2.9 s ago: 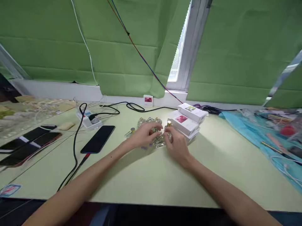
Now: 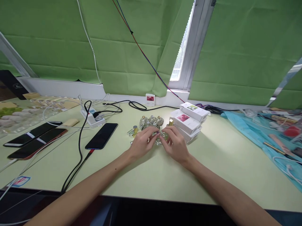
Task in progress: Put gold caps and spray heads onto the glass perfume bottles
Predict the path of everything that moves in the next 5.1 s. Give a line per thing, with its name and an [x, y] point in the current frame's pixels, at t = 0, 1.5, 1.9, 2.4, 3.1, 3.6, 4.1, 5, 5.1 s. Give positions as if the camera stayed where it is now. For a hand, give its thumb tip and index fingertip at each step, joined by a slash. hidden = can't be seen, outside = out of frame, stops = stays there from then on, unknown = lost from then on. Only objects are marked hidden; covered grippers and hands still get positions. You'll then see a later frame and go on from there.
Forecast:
small spray head: [159, 133] [163, 129] [161, 129] stops
left hand: [158, 134]/[160, 133] [162, 138]/[160, 132] [161, 139]/[162, 134] [161, 139]/[162, 134] [162, 139]/[163, 134] [161, 139]/[163, 128] [162, 140]/[163, 128] [162, 141]/[162, 132] [161, 141]/[162, 132]

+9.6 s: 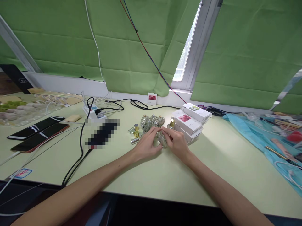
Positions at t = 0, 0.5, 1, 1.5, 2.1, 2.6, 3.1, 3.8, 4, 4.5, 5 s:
left hand: [160, 143]/[164, 131] [160, 142]/[164, 132] [161, 142]/[161, 133] [161, 140]/[159, 139] [161, 141]/[158, 140] [161, 143]/[160, 138] [161, 144]/[159, 138] [163, 145]/[161, 136] stops

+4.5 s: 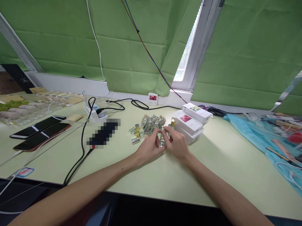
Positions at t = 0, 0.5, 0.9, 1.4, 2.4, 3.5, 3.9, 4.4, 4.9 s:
clear glass perfume bottle: [161, 140] [163, 139] [165, 137] [166, 136] [165, 137] [165, 136] [165, 136] [164, 139] [164, 140]
shiny metal cylindrical cap: [136, 141] [136, 141] [136, 141] hidden hidden [145, 135] [154, 135] [160, 134] [163, 135]
left hand: [164, 146]/[162, 137] [165, 145]/[163, 137] [165, 145]/[163, 135] [155, 134]/[156, 125] [140, 138]/[136, 140] [149, 136]/[146, 137] [155, 139]/[154, 137] [159, 139]/[160, 136] [159, 134]/[160, 132]
right hand: [164, 133]/[162, 130] [164, 133]/[163, 129] [164, 134]/[166, 125] [160, 136]/[166, 124] [160, 136]/[165, 125] [160, 137]/[164, 126] [162, 136]/[168, 123] [163, 136]/[161, 132] [160, 139]/[159, 134]

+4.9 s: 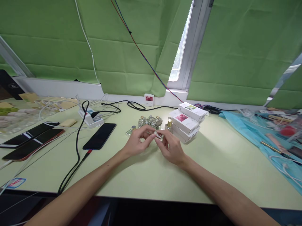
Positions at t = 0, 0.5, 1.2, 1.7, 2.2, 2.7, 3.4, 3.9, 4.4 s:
shiny metal cylindrical cap: [159, 136] [160, 138] [163, 134] [168, 130] [167, 128] [163, 128] stops
left hand: [156, 135]/[156, 133] [156, 133]/[155, 141] [158, 134]/[158, 136] [157, 142]/[159, 132] [159, 146]/[160, 131] [161, 145]/[160, 131] stops
right hand: [157, 140]/[156, 135] [157, 139]/[155, 136] [160, 136]/[159, 133] [165, 132]/[164, 127] [167, 131]/[165, 120] [168, 131]/[162, 125] [167, 130]/[163, 128] stops

